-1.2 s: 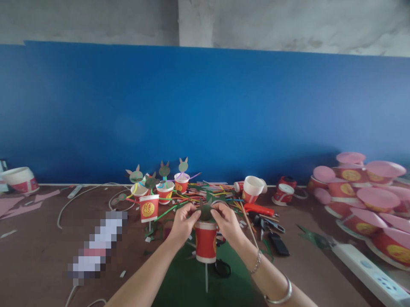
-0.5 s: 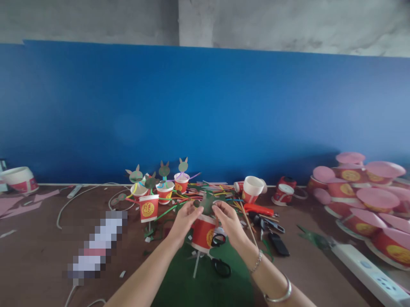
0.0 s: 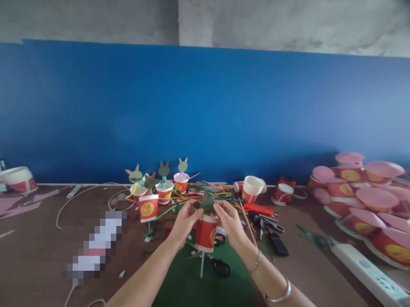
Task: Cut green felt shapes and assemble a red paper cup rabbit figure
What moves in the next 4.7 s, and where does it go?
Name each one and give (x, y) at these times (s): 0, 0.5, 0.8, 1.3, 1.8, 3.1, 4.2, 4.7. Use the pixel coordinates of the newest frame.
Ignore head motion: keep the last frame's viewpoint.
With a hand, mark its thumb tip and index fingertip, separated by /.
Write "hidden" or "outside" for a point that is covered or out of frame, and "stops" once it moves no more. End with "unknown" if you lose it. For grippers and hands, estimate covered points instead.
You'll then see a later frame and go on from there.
red paper cup rabbit figure with green felt head: (206, 232) (211, 235) (210, 237) (209, 239) (208, 240) stops
left hand: (204, 209)/(201, 204) (205, 214)/(200, 209) (205, 214)/(200, 206) (206, 216)/(202, 207) (208, 214)/(201, 207) (208, 222)/(203, 208) (206, 216)/(201, 206) (207, 212)/(207, 212)
right hand: (214, 204)/(215, 209) (213, 206)/(216, 203) (213, 207)/(212, 201) (211, 209)/(212, 204) (210, 209)/(211, 205) (208, 210)/(211, 209) (206, 213)/(207, 213) (207, 212)/(210, 215)

